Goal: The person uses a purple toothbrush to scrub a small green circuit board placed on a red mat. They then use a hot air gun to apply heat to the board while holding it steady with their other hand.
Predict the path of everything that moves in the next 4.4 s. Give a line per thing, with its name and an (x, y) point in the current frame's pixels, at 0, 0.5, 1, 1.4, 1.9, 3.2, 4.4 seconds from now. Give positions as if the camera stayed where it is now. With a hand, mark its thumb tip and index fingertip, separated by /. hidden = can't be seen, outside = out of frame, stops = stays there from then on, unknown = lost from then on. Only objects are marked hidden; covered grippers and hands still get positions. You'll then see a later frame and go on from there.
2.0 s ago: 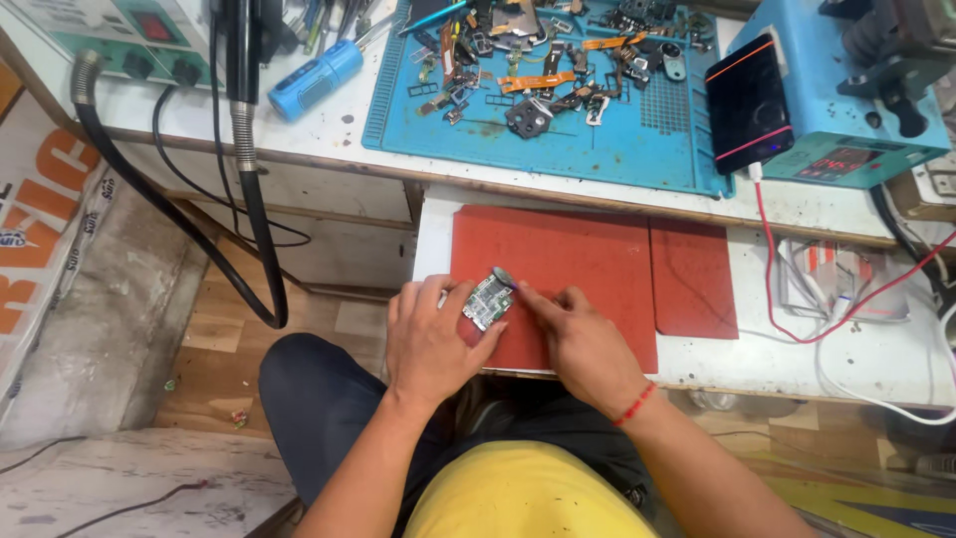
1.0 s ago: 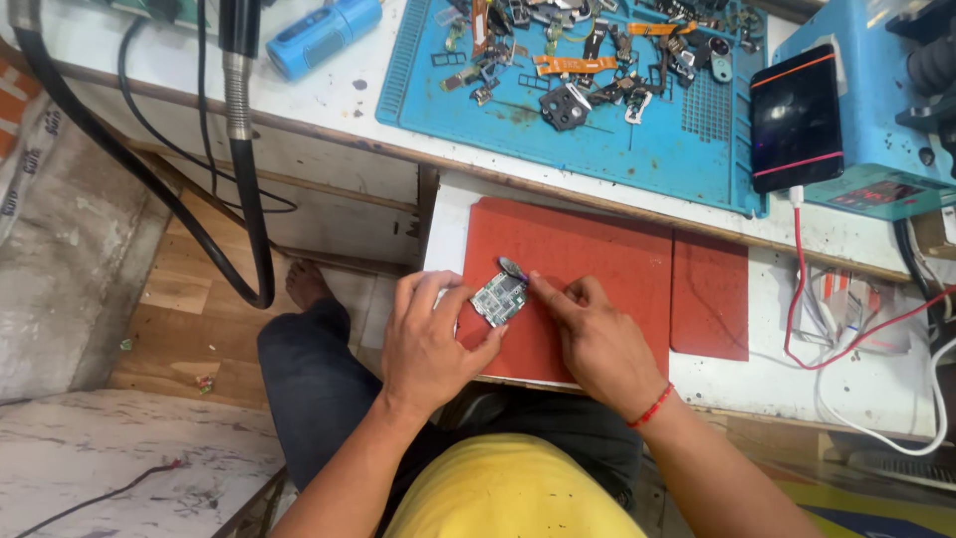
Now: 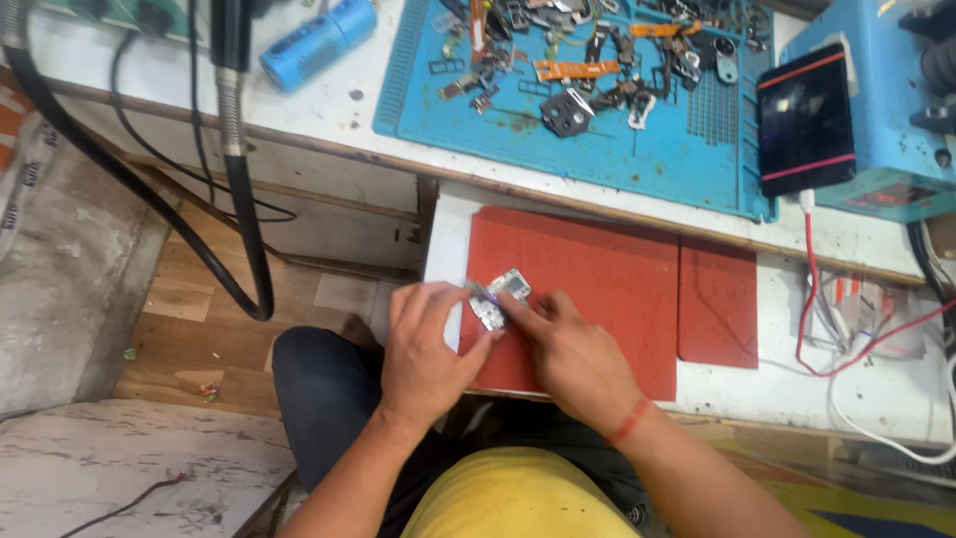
purple toothbrush: (497, 302) (525, 291) (519, 292) (516, 314) (523, 287) (518, 295) (508, 336)
right hand: (550, 339)/(508, 293) (560, 338)/(527, 295) (569, 341)/(529, 295) (565, 351)/(515, 303) (574, 334)/(529, 288) (559, 343)/(525, 298) (561, 372)/(512, 320)

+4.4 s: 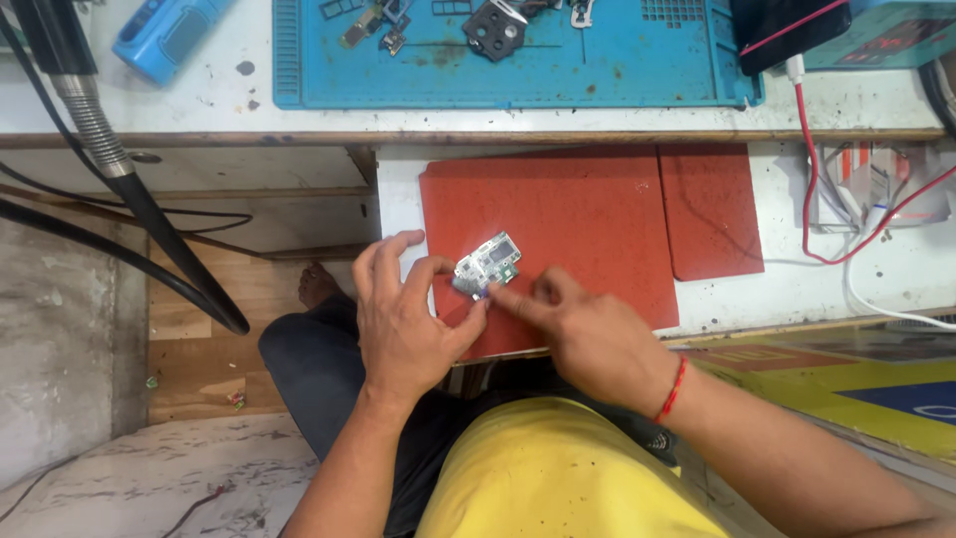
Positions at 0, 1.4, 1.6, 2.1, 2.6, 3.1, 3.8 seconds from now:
purple toothbrush: (488, 293) (490, 290) (506, 296) (495, 275) (500, 282) (490, 284) (504, 249)
small green circuit board: (487, 265) (489, 264) (485, 263) (484, 250) (490, 251) (486, 254) (485, 244)
left hand: (480, 298)/(446, 268) (476, 298)/(446, 271) (478, 300)/(444, 268) (479, 289)/(444, 251) stops
right hand: (554, 317)/(489, 275) (561, 315)/(497, 274) (561, 325)/(501, 276) (567, 323)/(513, 282) (558, 308)/(501, 275) (556, 307)/(489, 271) (563, 287)/(513, 254)

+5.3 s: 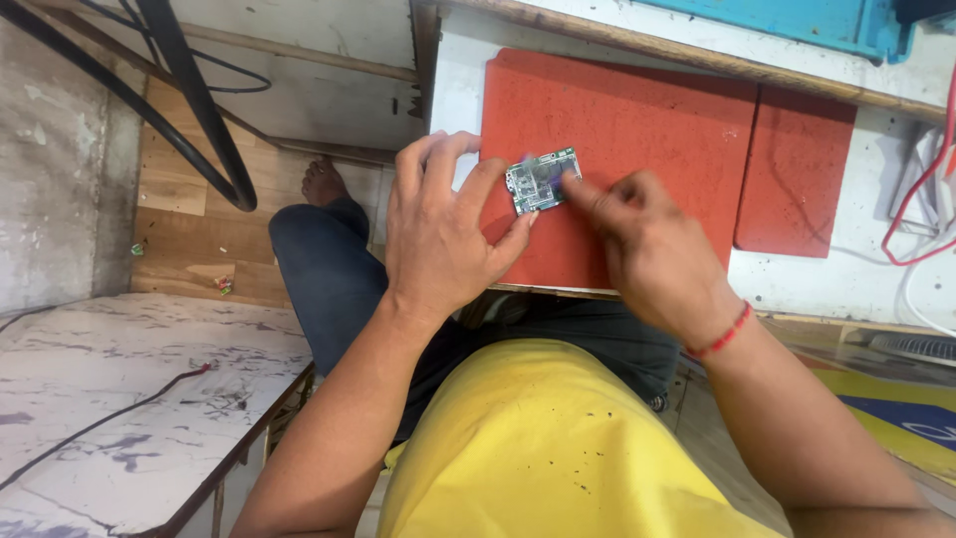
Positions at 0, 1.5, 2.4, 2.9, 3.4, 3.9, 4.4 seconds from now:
purple toothbrush: (560, 181) (567, 168) (581, 180) (593, 171) (492, 247) (514, 234) (493, 207)
small green circuit board: (542, 181) (540, 183) (535, 182) (540, 189) (539, 180) (541, 156) (556, 156)
left hand: (524, 218)/(499, 167) (523, 220)/(499, 158) (523, 216)/(500, 168) (525, 225)/(499, 175) (488, 212)/(518, 230) (510, 261)/(524, 212) (477, 265)/(479, 232)
right hand: (612, 232)/(567, 179) (625, 230)/(581, 170) (618, 226)/(588, 165) (618, 213)/(590, 158) (556, 264)/(562, 219) (554, 170)/(538, 187) (558, 198)/(564, 135)

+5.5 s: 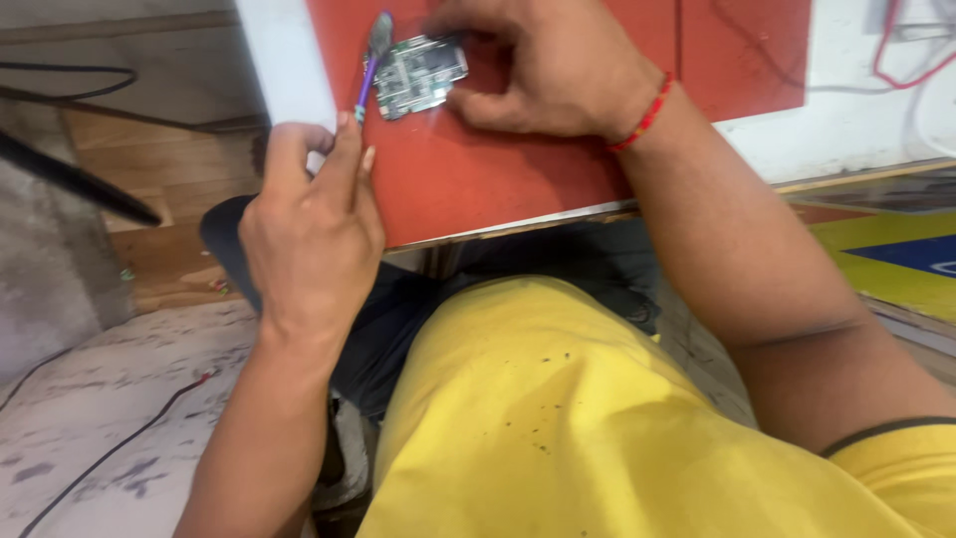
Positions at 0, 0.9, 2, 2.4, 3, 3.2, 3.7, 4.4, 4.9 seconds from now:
purple toothbrush: (360, 111) (342, 110) (371, 147) (376, 160) (385, 152) (372, 145) (378, 165) (356, 142) (400, 168)
small green circuit board: (418, 76) (417, 83) (413, 94) (408, 99) (404, 85) (403, 87) (406, 97) (421, 99) (410, 91)
left hand: (377, 164)/(373, 128) (366, 176)/(363, 135) (374, 201)/(382, 166) (377, 194)/(377, 158) (367, 187)/(373, 149) (364, 199)/(365, 168) (363, 203)/(367, 166) (364, 195)/(365, 156) (364, 207)/(375, 166)
right hand: (459, 94)/(430, 16) (455, 112)/(438, 55) (457, 111)/(429, 53) (452, 116)/(427, 58) (448, 103)/(412, 44) (451, 121)/(420, 64) (455, 113)/(419, 55) stops

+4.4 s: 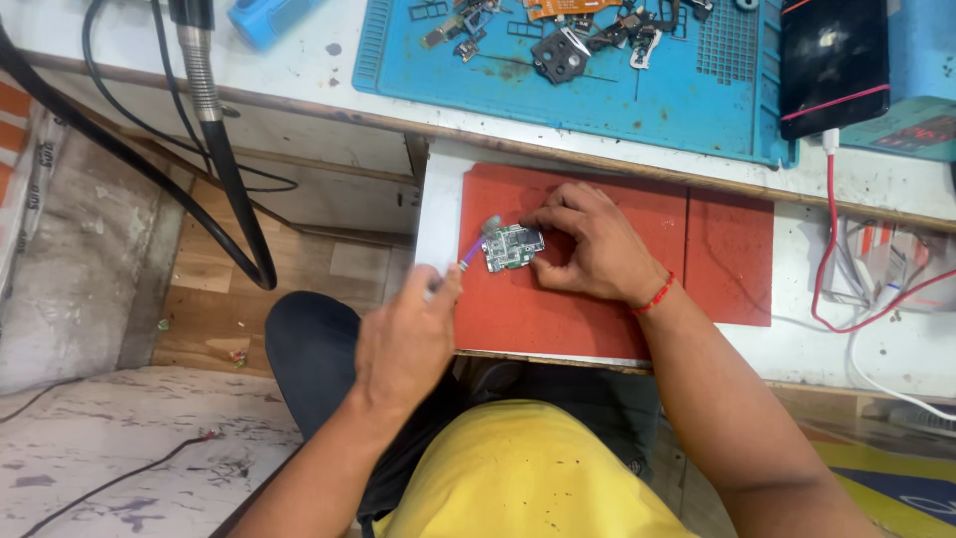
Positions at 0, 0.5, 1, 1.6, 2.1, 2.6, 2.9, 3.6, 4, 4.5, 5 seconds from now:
purple toothbrush: (463, 265) (486, 289) (460, 274) (477, 282) (464, 280) (460, 269) (467, 278) (526, 276) (521, 286) (534, 238) (515, 266)
left hand: (456, 302)/(466, 275) (451, 311)/(468, 284) (451, 309)/(462, 283) (454, 306)/(468, 281) (446, 315)/(460, 285) (441, 310)/(458, 279) (457, 305)/(464, 283) (487, 277)/(472, 231) (495, 287)/(472, 216) (499, 287)/(475, 246) (499, 287)/(469, 246)
right hand: (538, 261)/(525, 218) (539, 261)/(524, 220) (538, 261)/(524, 219) (536, 262)/(523, 221) (539, 264)/(525, 221) (534, 264)/(523, 223) (532, 271)/(524, 230) (559, 319)/(528, 261) (553, 315)/(504, 255) (568, 302)/(533, 254) (567, 296)/(531, 250)

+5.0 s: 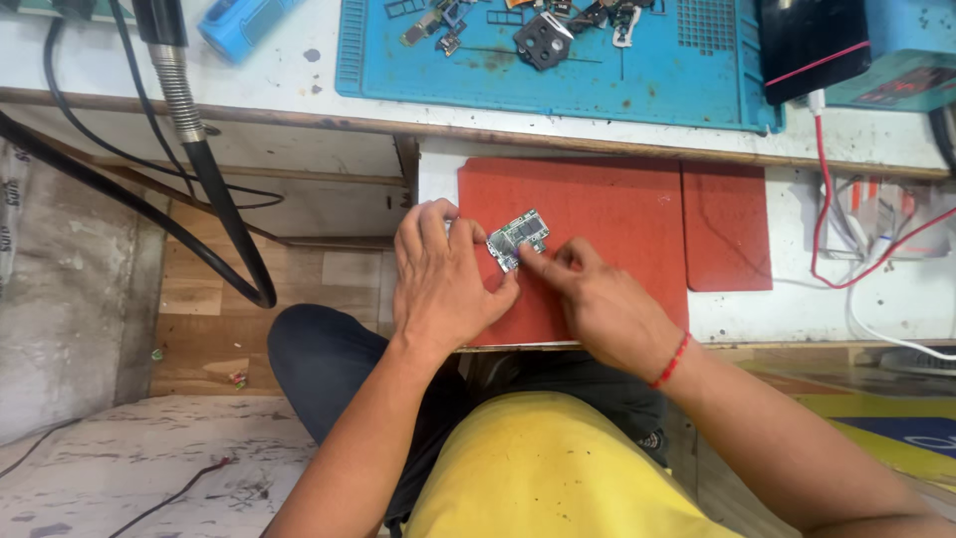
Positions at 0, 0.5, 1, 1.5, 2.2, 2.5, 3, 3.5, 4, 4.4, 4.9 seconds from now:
purple toothbrush: (521, 253) (548, 236) (530, 218) (538, 248) (541, 247) (532, 255) (518, 273) (526, 271) (535, 261) (627, 223) (629, 227)
left hand: (508, 275)/(474, 237) (508, 275)/(478, 241) (511, 273)/(494, 237) (507, 276)/(488, 239) (511, 284)/(488, 253) (507, 285)/(491, 254) (508, 281)/(486, 248) (506, 284)/(476, 233) (504, 290)/(482, 259) (503, 288)/(478, 246) outside
right hand: (576, 276)/(536, 235) (592, 279)/(550, 232) (573, 277)/(535, 224) (584, 293)/(550, 240) (577, 294)/(542, 247) (579, 293)/(542, 248) (569, 306)/(528, 263) (569, 289)/(518, 249) (591, 291)/(544, 250) (627, 269)/(632, 231) (624, 276)/(642, 237)

